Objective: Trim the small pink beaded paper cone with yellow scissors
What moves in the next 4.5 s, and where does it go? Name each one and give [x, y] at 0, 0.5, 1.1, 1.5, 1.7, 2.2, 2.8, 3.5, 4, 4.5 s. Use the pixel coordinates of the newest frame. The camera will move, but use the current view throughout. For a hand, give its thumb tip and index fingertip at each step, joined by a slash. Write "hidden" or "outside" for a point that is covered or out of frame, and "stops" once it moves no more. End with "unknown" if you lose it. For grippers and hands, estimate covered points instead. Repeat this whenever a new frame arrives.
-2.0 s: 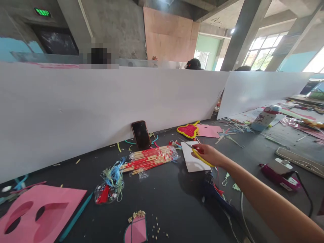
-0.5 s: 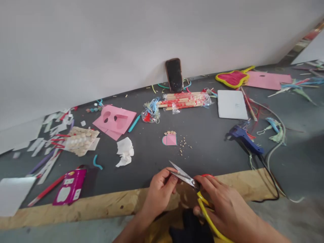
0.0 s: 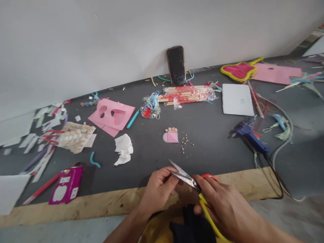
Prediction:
scissors with yellow and red handles: [197, 187] [195, 182] [197, 185] [197, 181] [197, 180] [195, 183] [197, 179] stops
right hand: [203, 198]/[193, 179] [197, 194]/[193, 177] [200, 193]/[194, 176] [198, 190]/[194, 174] [200, 191]/[194, 173] [195, 191]/[192, 179] [195, 192]/[192, 173] [194, 187]/[194, 175] [193, 194]/[192, 173] [195, 186]/[196, 177]

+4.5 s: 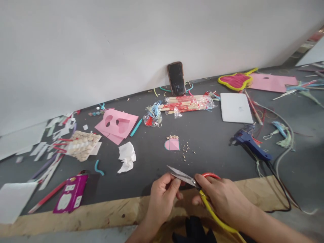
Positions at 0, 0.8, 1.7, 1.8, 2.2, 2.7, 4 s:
scissors with yellow and red handles: [198, 186] [224, 135] [226, 138] stops
left hand: [180, 178]/[183, 185] [178, 150]/[182, 147] [176, 148]/[180, 148] [171, 145]/[173, 145] [162, 138]/[164, 140] [172, 135]/[173, 137] [163, 135]/[165, 136]
right hand: [196, 195]/[198, 186] [219, 136]/[215, 131] stops

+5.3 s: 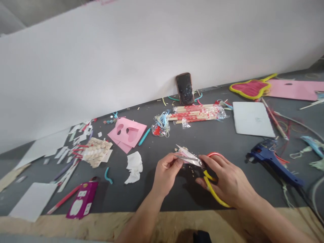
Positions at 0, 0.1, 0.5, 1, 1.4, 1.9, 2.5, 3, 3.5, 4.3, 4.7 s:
scissors with yellow and red handles: [202, 165] [200, 166] [200, 170] [202, 173] [202, 172] [201, 173] [203, 175] [202, 173] [202, 174] [202, 172] [203, 175]
left hand: [182, 158]/[185, 159] [182, 159]/[184, 160] [185, 162]/[186, 165] [185, 164]/[187, 170] [185, 164]/[185, 165] [184, 165]/[185, 171] [185, 166]/[187, 169] [185, 166]/[188, 171] [185, 165]/[187, 173] [185, 166]/[186, 170] [186, 167]/[187, 169]
right hand: [198, 177]/[198, 157] [198, 179]/[197, 159] [198, 184]/[196, 162] [200, 185]/[198, 165] [198, 184]/[199, 162] [196, 191]/[196, 163] [200, 185]/[199, 166] [197, 189]/[198, 163] [199, 186]/[198, 164] [197, 187]/[199, 163] [200, 184]/[200, 167]

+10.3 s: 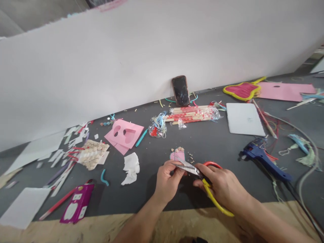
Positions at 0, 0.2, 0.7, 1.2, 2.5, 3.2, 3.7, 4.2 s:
left hand: [184, 165]/[187, 174] [184, 165]/[186, 169] [184, 166]/[186, 176] [184, 166]/[185, 169] [184, 166]/[185, 167] [184, 166]/[186, 173] [185, 167]/[187, 177] [184, 166]/[185, 177]
right hand: [196, 181]/[195, 167] [196, 180]/[196, 165] [194, 185]/[194, 164] [196, 180]/[196, 168] [193, 182]/[196, 165] [195, 182]/[195, 165] [196, 180]/[197, 170] [193, 193]/[195, 164]

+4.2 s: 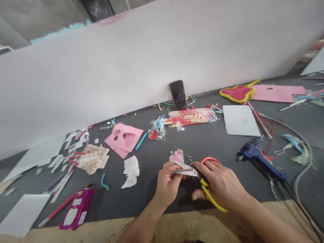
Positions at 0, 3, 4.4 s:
scissors with yellow and red handles: [198, 174] [243, 187] [237, 148]
left hand: [182, 168]/[184, 178] [186, 166]/[189, 164] [173, 160]/[174, 158]
right hand: [191, 194]/[193, 165] [228, 190]/[223, 166] [254, 143]/[221, 140]

